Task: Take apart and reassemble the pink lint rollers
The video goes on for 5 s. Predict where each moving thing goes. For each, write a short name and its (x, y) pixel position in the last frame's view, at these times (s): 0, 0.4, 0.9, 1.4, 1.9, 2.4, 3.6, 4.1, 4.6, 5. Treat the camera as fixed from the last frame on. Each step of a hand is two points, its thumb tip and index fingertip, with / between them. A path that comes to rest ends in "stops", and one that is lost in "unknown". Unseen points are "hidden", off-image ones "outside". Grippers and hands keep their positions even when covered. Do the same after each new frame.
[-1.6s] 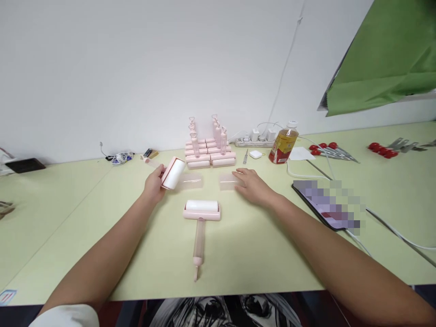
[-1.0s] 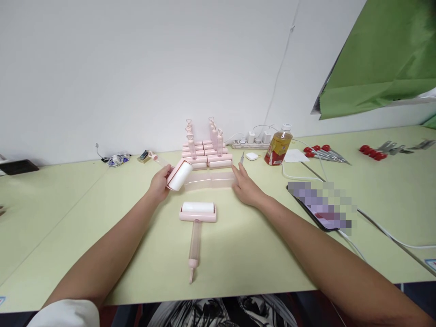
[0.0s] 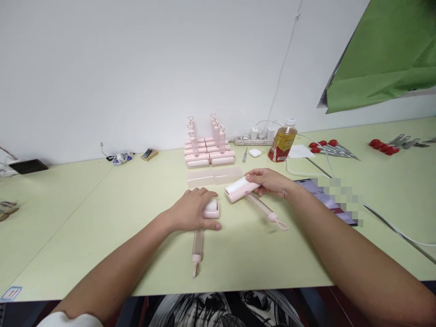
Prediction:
white lint roll: (210, 205) (203, 195) (204, 187) (205, 184) (203, 189) (204, 197) (208, 194) (199, 185) (190, 185) (192, 184)
white lint roll: (237, 185) (229, 184) (227, 180) (226, 179) (224, 175) stops
pink roller head frame: (208, 214) (200, 203) (201, 194) (203, 189) (197, 204) (201, 215) hidden (197, 199) (207, 211) (200, 214)
pink roller head frame: (242, 192) (231, 191) (229, 187) (226, 186) (224, 182) stops
translucent pink roller handle: (198, 242) (198, 224) (200, 214) (205, 209) (218, 210) hidden hidden (223, 201) (228, 211) (226, 211)
translucent pink roller handle: (260, 205) (244, 209) (243, 201) (243, 207) (241, 205) (237, 194) stops
pink handle cap with hanging loop: (196, 264) (198, 246) (202, 232) (208, 226) (233, 220) hidden (245, 215) (247, 209) hidden hidden
left hand: (220, 225)/(219, 198) (209, 208)/(207, 197) (209, 198)/(207, 192) (212, 192)/(208, 186) (210, 195)/(204, 188) (212, 199)/(202, 200) (218, 205)/(214, 186) (205, 184)/(201, 179) (187, 174)/(178, 175) (185, 174)/(182, 175)
right hand: (244, 178)/(247, 179) (241, 181)/(248, 181) (241, 176)/(245, 177) (236, 196)/(240, 192) (230, 188)/(235, 187) (217, 218)/(217, 208) (218, 201)/(221, 191) (204, 178)/(201, 175) (210, 184)/(205, 184) (203, 193)/(196, 181)

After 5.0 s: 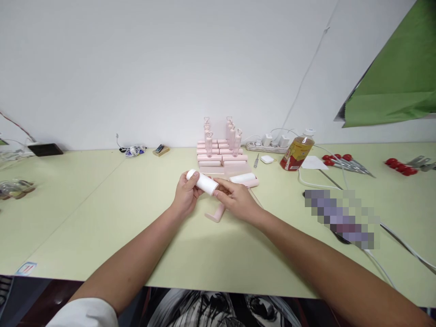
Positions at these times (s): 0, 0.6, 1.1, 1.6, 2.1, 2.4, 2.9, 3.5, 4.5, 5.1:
white lint roll: (203, 183) (217, 188) (217, 189) (212, 185) (228, 196) (238, 182) (236, 185) (237, 183) (235, 184) (185, 171)
round pink end cap: hidden hidden (234, 192) (239, 191) (234, 194) (231, 195) (224, 200) (208, 197) (214, 196) (215, 196)
round pink end cap: hidden hidden hidden hidden (205, 192) (209, 196) (212, 198) (201, 200) hidden (204, 196)
left hand: (200, 172)/(195, 173) (212, 180)/(202, 177) (215, 188)/(199, 181) (208, 181)/(196, 179) (209, 187)/(207, 188) (213, 181)/(211, 191) (226, 198)/(224, 197) (211, 194)/(204, 191) (210, 189)/(210, 187) (186, 168)/(175, 160)
right hand: (216, 193)/(209, 180) (227, 195)/(222, 185) (234, 193)/(228, 183) (240, 192)/(234, 182) (226, 197)/(222, 194) (233, 187)/(226, 183) (231, 190)/(222, 183) (234, 188)/(228, 181) (237, 192)/(235, 189) (230, 205)/(232, 203)

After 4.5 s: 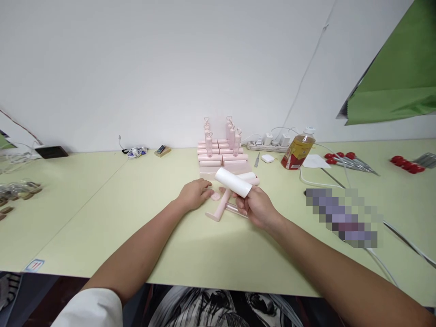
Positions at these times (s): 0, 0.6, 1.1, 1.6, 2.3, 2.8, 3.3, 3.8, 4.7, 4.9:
white lint roll: (234, 183) (185, 171) (192, 169) stops
pink roller head frame: (222, 205) (223, 204) (216, 198) (214, 200) (211, 203) (210, 172) (219, 181) (215, 181) stops
translucent pink roller handle: (236, 210) (233, 205) (230, 202) (226, 202) (225, 210) (225, 216) (215, 220) (219, 206) (222, 198) (222, 203)
left hand: (211, 188)/(211, 187) (186, 168)/(176, 161) (200, 174)/(196, 173) (217, 197)/(225, 197) (216, 202)/(221, 206) (207, 179)/(205, 185) (208, 187)/(209, 185) (210, 187)/(208, 190) (215, 194)/(217, 195) (219, 190)/(221, 192)
right hand: (238, 191)/(235, 189) (231, 204)/(233, 203) (226, 205)/(227, 201) (224, 206)/(221, 199) (221, 213)/(219, 206) (225, 223)/(223, 216) (215, 226)/(218, 223) (218, 211)/(222, 210) (223, 205)/(228, 205) (223, 207)/(228, 208)

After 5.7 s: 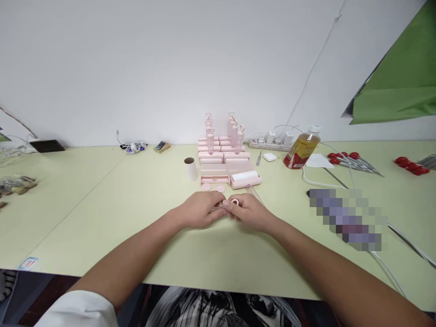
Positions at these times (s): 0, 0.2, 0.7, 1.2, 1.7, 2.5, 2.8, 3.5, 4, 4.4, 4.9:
white lint roll: (245, 176) (245, 176) (245, 176) (245, 176) (245, 176) (245, 176) (245, 176) (245, 176) (245, 176) (241, 170) (222, 182)
pink roller head frame: (247, 183) (247, 183) (247, 183) (247, 183) (247, 183) (247, 183) (247, 183) (247, 183) (246, 184) (247, 176) (228, 193)
translucent pink roller handle: (217, 208) (218, 205) (212, 196) (223, 193) (188, 173) (193, 169) stops
translucent pink roller handle: (253, 193) (253, 193) (253, 193) (253, 193) (253, 193) (253, 193) (253, 193) (253, 193) (256, 202) (263, 191) (241, 214)
pink handle cap with hanging loop: (233, 203) (229, 203) (232, 199) (235, 194) (239, 188) (226, 206) (197, 172) (185, 181) stops
left hand: (228, 210)/(222, 209) (228, 210)/(220, 210) (211, 180)/(211, 176) (218, 202)/(217, 193) (192, 183)/(188, 182) (228, 207)/(225, 207) (198, 172)/(196, 175) (187, 179)/(181, 181) (198, 177)/(192, 183) (211, 180)/(208, 183) (222, 196)/(224, 183)
right hand: (223, 203)/(232, 216) (224, 199)/(233, 215) (223, 198)/(229, 210) (239, 180)/(243, 196) (234, 185)/(235, 200) (220, 207)/(234, 214) (221, 209)/(224, 213) (228, 202)/(229, 207) (247, 198)/(257, 201) (255, 192)/(265, 194) (242, 183)/(245, 181)

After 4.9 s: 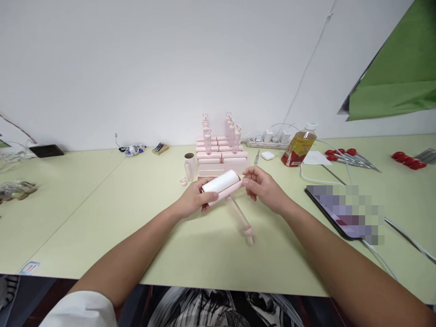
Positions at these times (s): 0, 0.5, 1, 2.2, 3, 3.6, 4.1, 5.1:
white lint roll: (220, 182) (223, 189) (223, 200) (218, 189) (215, 189) (212, 183) (215, 187) (212, 183)
pink roller head frame: (225, 193) (227, 201) (227, 215) (225, 222) stops
translucent pink roller handle: (238, 213) (234, 225) (234, 240) (240, 243) stops
left hand: (220, 196)/(222, 183) (220, 201)/(225, 188) (228, 210)/(228, 203) (217, 196)/(210, 182) (215, 186)/(208, 179) (208, 177)/(198, 176) (213, 184)/(199, 178) (209, 177)/(197, 178)
right hand: (240, 183)/(243, 180) (238, 190)/(239, 180) (233, 205)/(239, 194) (237, 198)/(229, 182) (233, 199)/(225, 191) (246, 179)/(245, 168) (232, 196)/(226, 182) (238, 192)/(234, 186)

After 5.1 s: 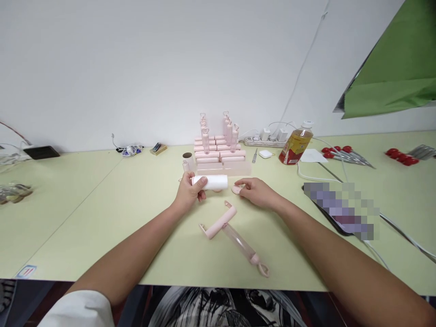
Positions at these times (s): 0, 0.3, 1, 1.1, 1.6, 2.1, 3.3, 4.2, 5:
white lint roll: (210, 183) (217, 184) (263, 167) stops
pink roller head frame: (221, 223) (221, 223) (221, 223) (221, 223) (221, 223) (218, 226) (214, 206) (251, 182) (248, 178)
translucent pink roller handle: (238, 242) (238, 242) (238, 242) (238, 242) (238, 242) (238, 240) (232, 205) (231, 214) (236, 198)
round pink end cap: hidden hidden (205, 191) (204, 190) (215, 188) (245, 188) hidden hidden hidden
left hand: (207, 176)/(195, 178) (212, 176)/(203, 181) (206, 179)/(206, 185) (204, 177)/(207, 183) (219, 181)/(222, 187) (232, 212)/(219, 214) (222, 204)/(228, 204) (241, 180)/(240, 179) (241, 177)/(235, 184)
right hand: (236, 191)/(232, 185) (229, 191)/(227, 177) (260, 164)/(266, 155) (260, 163)/(269, 151) (217, 197)/(217, 204) (250, 190)/(253, 195) (227, 212)/(225, 210) (243, 217)/(241, 220) (241, 204)/(242, 205)

